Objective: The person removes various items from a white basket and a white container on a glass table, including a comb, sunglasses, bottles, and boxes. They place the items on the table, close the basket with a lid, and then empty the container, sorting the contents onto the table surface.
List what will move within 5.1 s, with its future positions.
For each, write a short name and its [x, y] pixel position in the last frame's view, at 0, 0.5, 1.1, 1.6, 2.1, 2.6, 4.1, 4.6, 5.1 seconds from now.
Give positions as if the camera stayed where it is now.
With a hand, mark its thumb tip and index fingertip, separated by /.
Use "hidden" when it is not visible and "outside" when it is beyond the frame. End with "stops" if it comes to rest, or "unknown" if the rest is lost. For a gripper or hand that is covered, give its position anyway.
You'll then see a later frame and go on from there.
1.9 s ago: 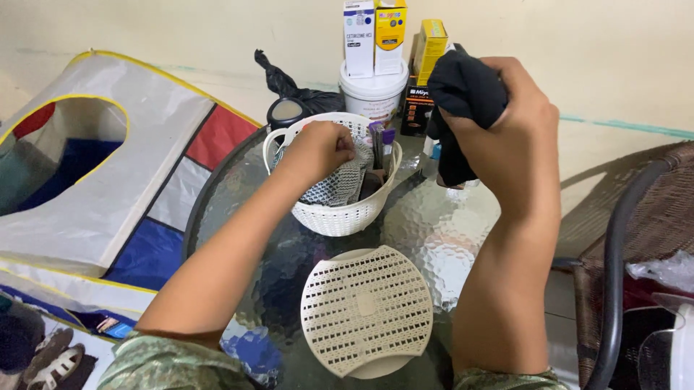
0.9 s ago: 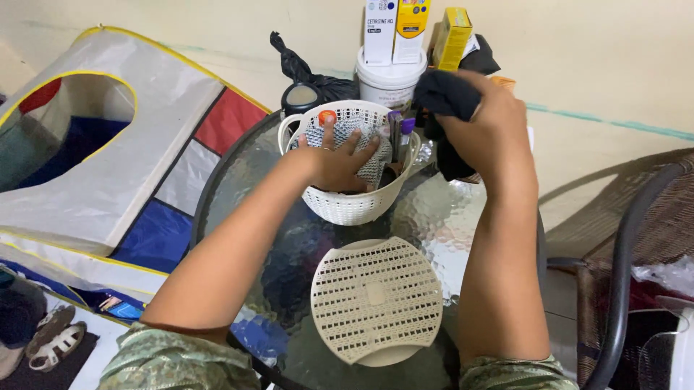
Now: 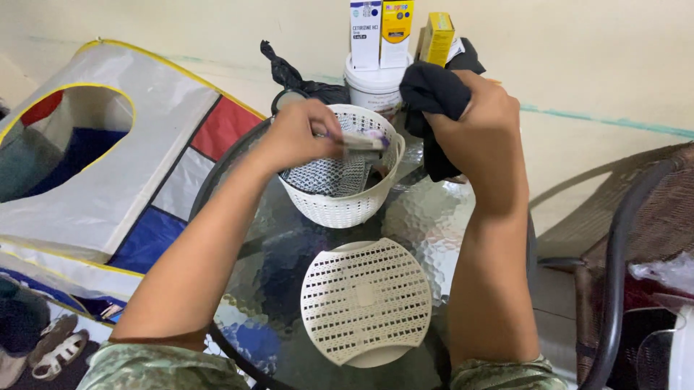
black cloth: [434, 103] [427, 106] [474, 104] [487, 98] [483, 94] [482, 95] [452, 104] [414, 133] [411, 129]
perforated basket lid: [367, 301] [367, 301] [397, 288] [346, 139] [350, 146] [347, 144] [345, 146] [344, 152] [344, 146]
bunch of purple makeup brushes: [356, 141] [377, 159] [365, 160] hidden hidden hidden hidden hidden hidden
left hand: [345, 151]/[339, 140] [387, 167]/[378, 166] [390, 353]/[449, 259] [343, 185]/[385, 120] [348, 188]/[386, 123] [341, 183]/[381, 123] [349, 191]/[382, 129] [352, 193]/[376, 136] [352, 186]/[376, 137]
right hand: [433, 110]/[427, 89] [424, 113]/[421, 89] [466, 113]/[470, 73] [477, 103]/[483, 87] [475, 99]/[481, 84] [474, 98]/[481, 84] [447, 112]/[445, 91] [408, 151]/[409, 128] [406, 155]/[408, 133]

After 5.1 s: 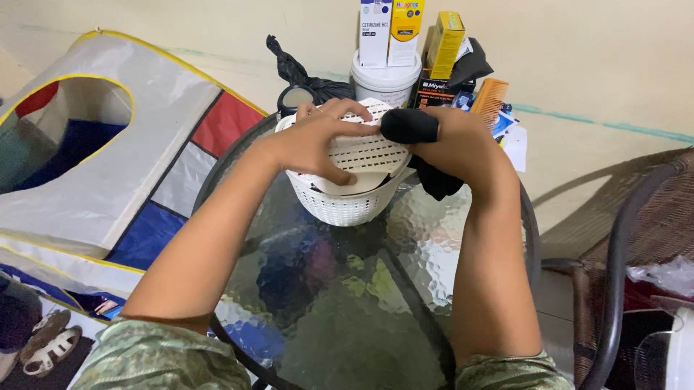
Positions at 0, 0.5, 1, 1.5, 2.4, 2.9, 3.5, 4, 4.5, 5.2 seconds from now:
black cloth: [413, 130] [404, 133] [401, 141] [403, 138] [445, 118] [416, 125] [434, 137] [454, 101] [482, 92] [469, 81]
white woven plastic basket: [346, 191] [346, 191] [346, 191] [346, 191] [346, 191] [343, 197] [368, 209] [384, 185] [400, 177] [400, 177]
perforated basket lid: [346, 146] [342, 146] [344, 146] [345, 147] [344, 146] [342, 156] [369, 165] [385, 138] [403, 132] [403, 132]
pair of white-blue and yellow medicine boxes: [389, 32] [389, 32] [389, 32] [389, 32] [389, 32] [389, 32] [389, 32] [389, 32] [389, 32] [408, 27]
left hand: [353, 186]/[378, 137] [350, 184]/[377, 138] [345, 184]/[375, 144] [360, 177]/[376, 141] [405, 160]/[403, 119] [320, 119]/[327, 101] [318, 161]/[305, 129] [386, 204]/[349, 127] [393, 127]/[362, 69] [430, 17]/outside
right hand: [408, 156]/[410, 134] [409, 152]/[406, 133] [407, 153]/[403, 138] [410, 153]/[405, 130] [439, 131]/[446, 110] [408, 142]/[409, 122] [433, 161]/[432, 126] [450, 118]/[457, 76] [482, 104]/[490, 63] [466, 97]/[480, 56]

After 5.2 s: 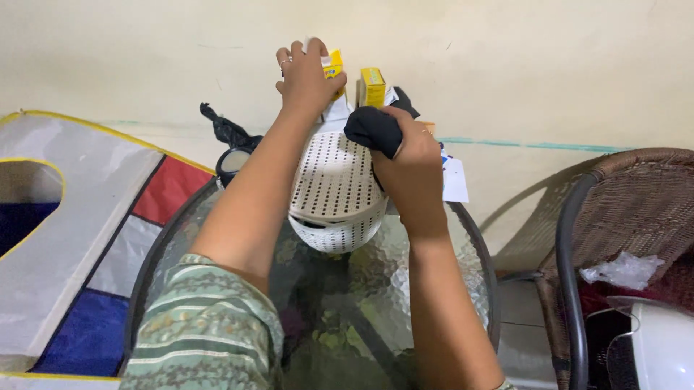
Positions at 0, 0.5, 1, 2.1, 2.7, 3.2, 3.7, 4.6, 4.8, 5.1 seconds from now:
black cloth: [374, 130] [376, 139] [364, 140] [456, 123] [422, 126] [430, 123] [441, 130] [397, 157] [345, 196] [331, 188]
white woven plastic basket: [337, 214] [337, 214] [337, 214] [337, 214] [337, 214] [337, 214] [337, 214] [337, 214] [340, 203] [335, 197]
perforated basket lid: [335, 177] [335, 177] [335, 177] [335, 177] [335, 177] [335, 177] [335, 177] [335, 177] [340, 157] [334, 154]
pair of white-blue and yellow medicine boxes: [323, 85] [241, 113] [254, 220] hidden [251, 227] stops
small yellow box: [371, 88] [371, 88] [371, 88] [360, 89] [307, 278] [300, 279] stops
white plastic tub: [311, 135] [311, 135] [311, 135] [311, 135] [311, 135] [311, 135] [320, 129] [275, 126] [257, 125] [239, 126]
round white tub lid: [313, 122] [313, 122] [313, 122] [313, 122] [313, 122] [313, 122] [318, 122] [267, 94] [247, 83] [227, 87]
left hand: [342, 74]/[324, 57] [240, 104]/[203, 74] [280, 216]/[255, 196] [366, 100]/[366, 59] [301, 294]/[323, 252] [291, 136]/[279, 154] [292, 127]/[290, 132] unknown
right hand: [374, 143]/[379, 109] [380, 154]/[376, 116] [368, 156]/[362, 120] [445, 130]/[453, 103] [413, 140]/[417, 107] [423, 134]/[426, 104] [439, 148]/[440, 106] [386, 163]/[384, 131] [367, 217]/[359, 175] [367, 180]/[354, 177]

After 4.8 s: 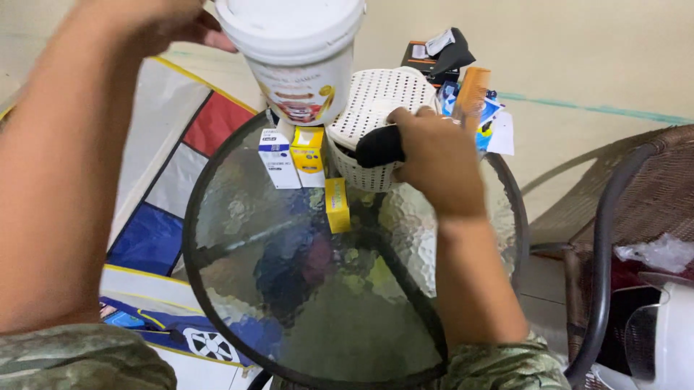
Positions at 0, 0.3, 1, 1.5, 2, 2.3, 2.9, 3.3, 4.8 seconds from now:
black cloth: [381, 146] [365, 139] [481, 66] [420, 141] [393, 140] [404, 177] [392, 170] [428, 146] [412, 189]
white woven plastic basket: [374, 154] [369, 149] [361, 137] [354, 126] stops
perforated basket lid: [380, 106] [372, 104] [363, 99] [353, 93] stops
white plastic tub: [298, 63] [281, 61] [367, 134] [399, 197] [394, 196] [402, 194] [400, 196] [404, 190] [397, 197]
round white tub lid: [291, 17] [269, 18] [368, 98] [402, 174] [396, 166] [407, 165] [406, 168] [411, 166] [400, 172]
left hand: [236, 1]/[259, 4] [208, 15]/outside [316, 92]/[318, 107] [378, 156]/[361, 178] [407, 218]/[374, 106] [404, 220]/[378, 115] [403, 215]/[393, 134] [405, 217]/[394, 136] [375, 144]/[397, 137]
right hand: [401, 170]/[398, 125] [404, 134]/[391, 129] [479, 86]/[481, 49] [411, 141]/[435, 115] [391, 145]/[399, 132] [402, 185]/[402, 172] [395, 174]/[395, 160] [440, 148]/[435, 132] [419, 194]/[415, 175]

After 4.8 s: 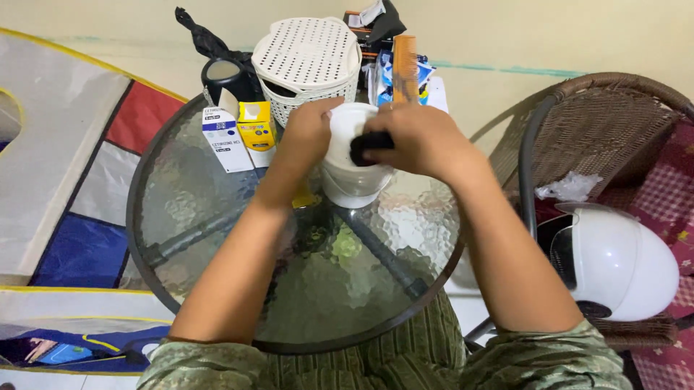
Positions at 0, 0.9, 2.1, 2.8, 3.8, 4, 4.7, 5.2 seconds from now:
black cloth: [371, 147] [414, 141] [426, 163] hidden [410, 173] stops
white plastic tub: [356, 163] [367, 165] [356, 170] [355, 171] [346, 175] [347, 174] [345, 170] [333, 170]
round white tub lid: [356, 136] [367, 143] [355, 148] [354, 146] [389, 106] [373, 132] [390, 141] [390, 141]
white ointment tube: hidden hidden hidden hidden [329, 157] [329, 157] [329, 157] [331, 129]
left hand: [328, 110]/[348, 101] [338, 111]/[355, 108] [345, 109]/[361, 108] [357, 205]/[322, 129] [338, 213]/[315, 138] [338, 216]/[315, 139] [336, 210]/[314, 133] [339, 210]/[305, 125]
right hand: [377, 152]/[371, 135] [424, 142]/[422, 130] [419, 171]/[418, 152] [346, 195]/[333, 146] [408, 73]/[407, 84] [389, 106]/[392, 115] [362, 137]/[352, 133] [330, 142]/[333, 134]

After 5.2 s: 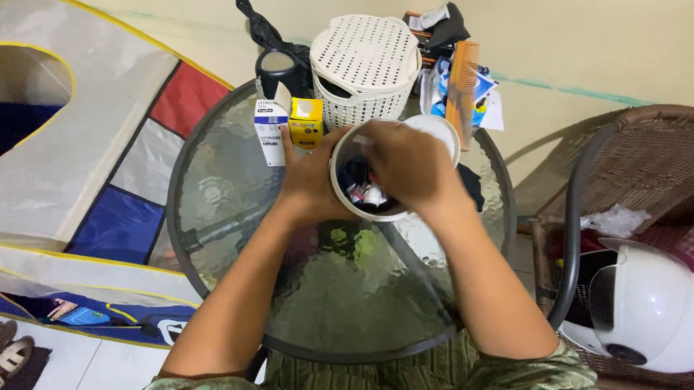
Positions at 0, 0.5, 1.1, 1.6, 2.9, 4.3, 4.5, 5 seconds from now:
white ointment tube: [377, 133] [385, 101] [388, 68] [389, 60] [381, 61] stops
pink and silver stapler: [373, 178] [373, 178] [373, 178] [373, 178] [373, 178] [354, 162] [402, 110] [477, 67]
right hand: [372, 145]/[376, 137] [410, 86]/[403, 95] [422, 76]/[416, 78] [417, 65]/[416, 66] [416, 76]/[394, 51] [355, 154]/[356, 156] [410, 96]/[391, 104] [487, 43]/[457, 49]

